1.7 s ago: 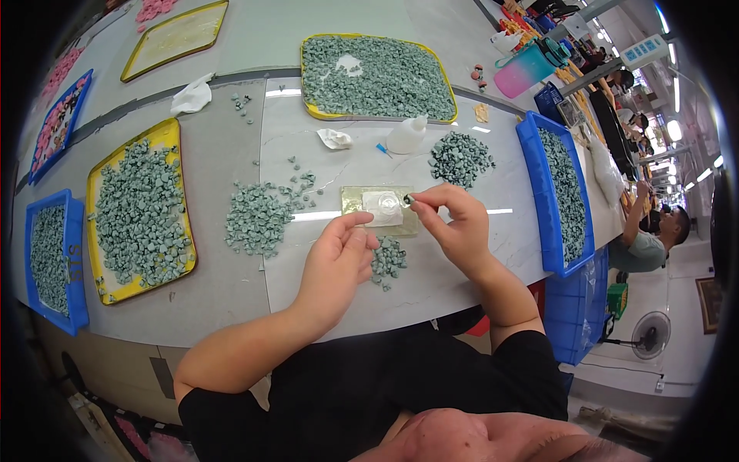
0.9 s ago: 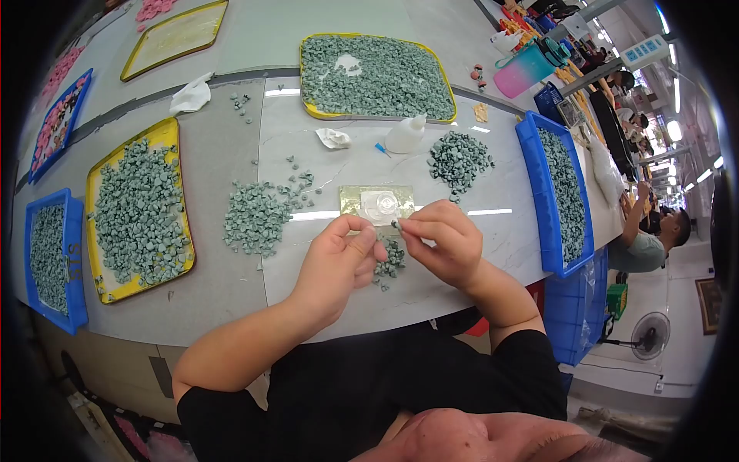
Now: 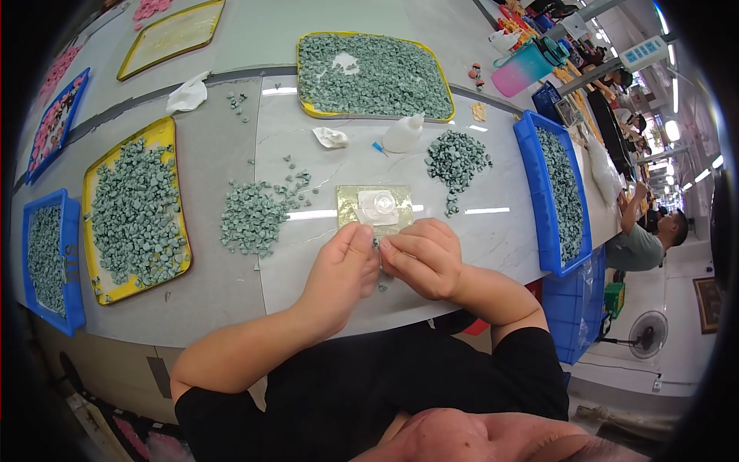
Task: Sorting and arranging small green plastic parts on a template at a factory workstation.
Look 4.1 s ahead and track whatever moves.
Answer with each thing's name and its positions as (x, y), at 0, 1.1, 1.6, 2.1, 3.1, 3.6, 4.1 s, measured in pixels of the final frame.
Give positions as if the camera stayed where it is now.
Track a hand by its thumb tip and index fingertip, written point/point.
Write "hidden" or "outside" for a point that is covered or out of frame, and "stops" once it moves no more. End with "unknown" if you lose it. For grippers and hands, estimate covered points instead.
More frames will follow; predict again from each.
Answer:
left hand: (367, 227)/(371, 251) (364, 236)/(372, 229) (357, 231)/(376, 226) (374, 248)/(389, 254) (369, 253)/(378, 245) (365, 216)/(373, 209) (364, 216)/(368, 222)
right hand: (391, 257)/(389, 243) (437, 181)/(431, 171) (437, 186)/(433, 174) (409, 213)/(402, 199) (398, 229)/(395, 221) (417, 219)/(410, 204) (411, 217)/(408, 204)

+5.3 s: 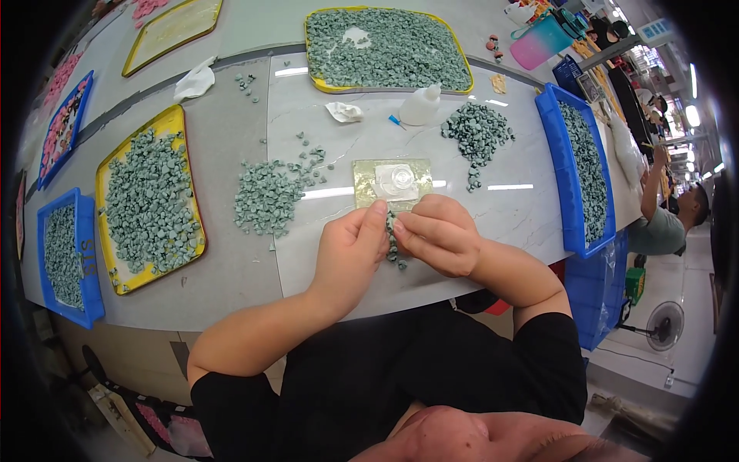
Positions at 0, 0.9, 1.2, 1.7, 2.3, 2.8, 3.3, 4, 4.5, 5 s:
small green plastic part: hidden hidden (464, 178) hidden hidden (423, 180) (420, 183) (408, 210) (401, 224) (407, 224)
left hand: (379, 202)/(378, 243) (394, 217)/(401, 212) (400, 218)/(410, 214) (394, 229)/(407, 239) (383, 229)/(390, 225) (390, 208)/(394, 201) (392, 208)/(389, 201) (391, 202)/(385, 234) (391, 207)/(391, 245) (394, 218)/(400, 243)
right hand: (404, 235)/(401, 226) (483, 177)/(477, 168) (468, 185)/(464, 174) (413, 233)/(396, 218) (405, 236)/(396, 224) (445, 197)/(435, 178) (433, 196)/(426, 179) (420, 223)/(420, 211) (413, 240)/(411, 223) (412, 234)/(416, 225)

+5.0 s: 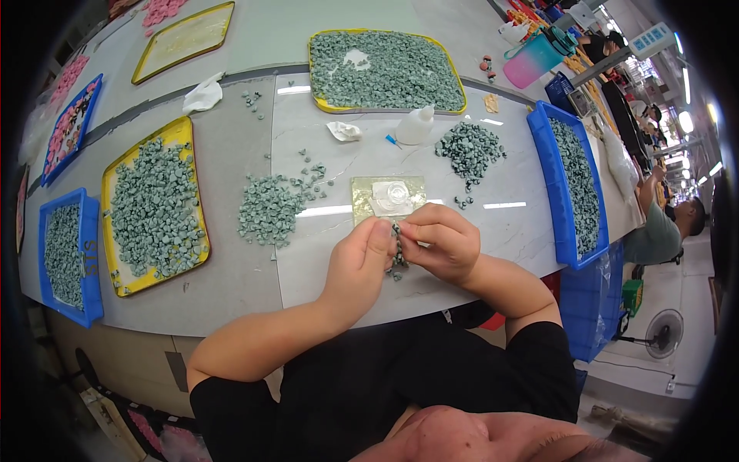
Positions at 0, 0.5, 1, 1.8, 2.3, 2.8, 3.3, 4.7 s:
small green plastic part: (396, 229) (412, 221) hidden hidden hidden hidden hidden hidden
small green plastic part: hidden hidden hidden (423, 211) (420, 221) (416, 232) (432, 187) (413, 211)
left hand: (385, 224)/(390, 246) (404, 230)/(409, 245) (413, 232)/(412, 246) (390, 222)/(399, 219) (399, 222)/(407, 241) (411, 221)/(413, 242) (394, 208)/(407, 210) (396, 206)/(395, 230)
right hand: (401, 238)/(404, 230) (418, 232)/(419, 218) (450, 204)/(451, 192) (436, 216)/(429, 203) (418, 234)/(411, 217) (426, 236)/(423, 223) (452, 208)/(442, 186) (424, 222)/(425, 211)

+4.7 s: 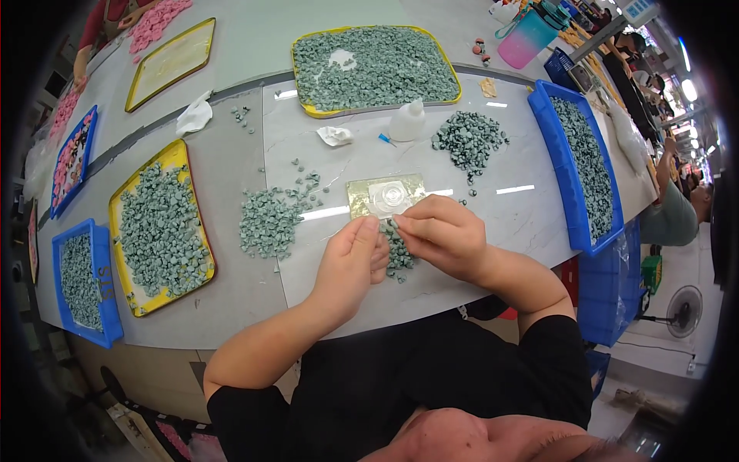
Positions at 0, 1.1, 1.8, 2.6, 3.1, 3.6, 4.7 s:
small green plastic part: hidden (464, 201) (438, 202) (399, 204) (388, 201) (403, 198) (387, 228)
left hand: (373, 218)/(375, 243) (383, 232)/(383, 232) (389, 229)/(399, 231) (379, 227)/(385, 225) (354, 222)/(366, 220) (363, 223)/(377, 220) (367, 219)/(372, 239)
right hand: (405, 232)/(403, 222) (471, 201)/(466, 192) (407, 236)/(401, 223) (419, 221)/(407, 206) (414, 219)/(396, 198) (412, 201)/(409, 200) (404, 238)/(396, 226)

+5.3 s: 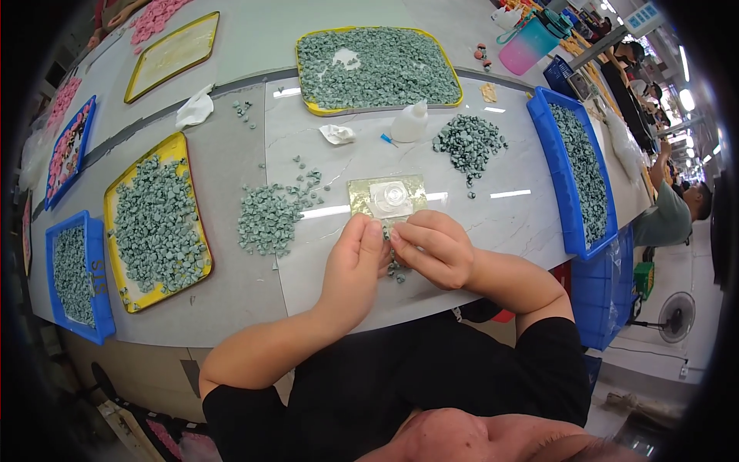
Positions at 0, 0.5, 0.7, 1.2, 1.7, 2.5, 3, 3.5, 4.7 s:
small green plastic part: hidden hidden hidden (462, 192) (439, 194) (391, 200) (401, 200) (401, 213) hidden
left hand: (378, 223)/(382, 244) (371, 222)/(374, 243) (390, 231)/(386, 251) (390, 223)/(395, 204) (397, 227)/(408, 243) (348, 215)/(352, 206) (366, 219)/(374, 207) (367, 212)/(376, 235) (382, 230)/(380, 249)
right hand: (403, 249)/(400, 236) (400, 243)/(395, 232) (447, 202)/(445, 189) (465, 198)/(460, 187) (414, 236)/(411, 226) (417, 222)/(399, 201) (413, 208)/(410, 199) (411, 219)/(409, 212) (451, 188)/(445, 176)

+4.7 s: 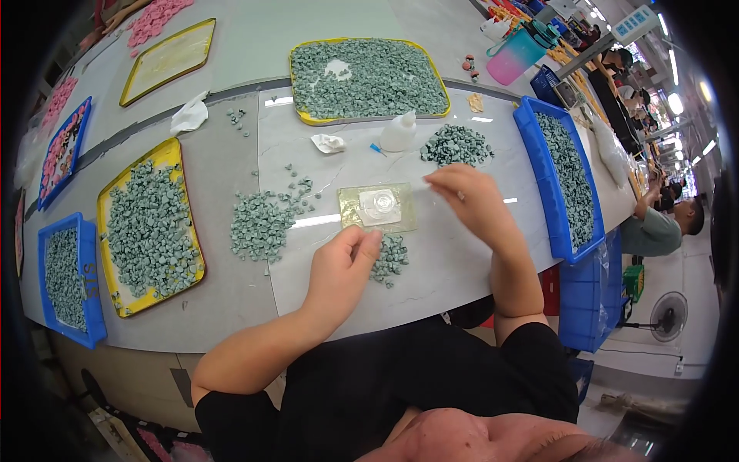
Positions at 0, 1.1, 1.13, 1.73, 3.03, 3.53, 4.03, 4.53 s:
small green plastic part: hidden hidden hidden (415, 236) (395, 214) (389, 220) (381, 232) (377, 239)
left hand: (373, 232)/(371, 250) (383, 225)/(393, 238) (388, 227)/(399, 239) (409, 244)/(415, 250) (372, 221)/(377, 231) (367, 219)/(373, 244) (369, 223)/(375, 246) (364, 234)/(370, 256)
right hand: (437, 194)/(431, 183) (461, 208)/(455, 201) (458, 210)/(452, 203) (433, 247)/(429, 236) (406, 217)/(402, 215) (399, 230)/(399, 220) (390, 245)/(391, 233) (380, 249)/(385, 239)

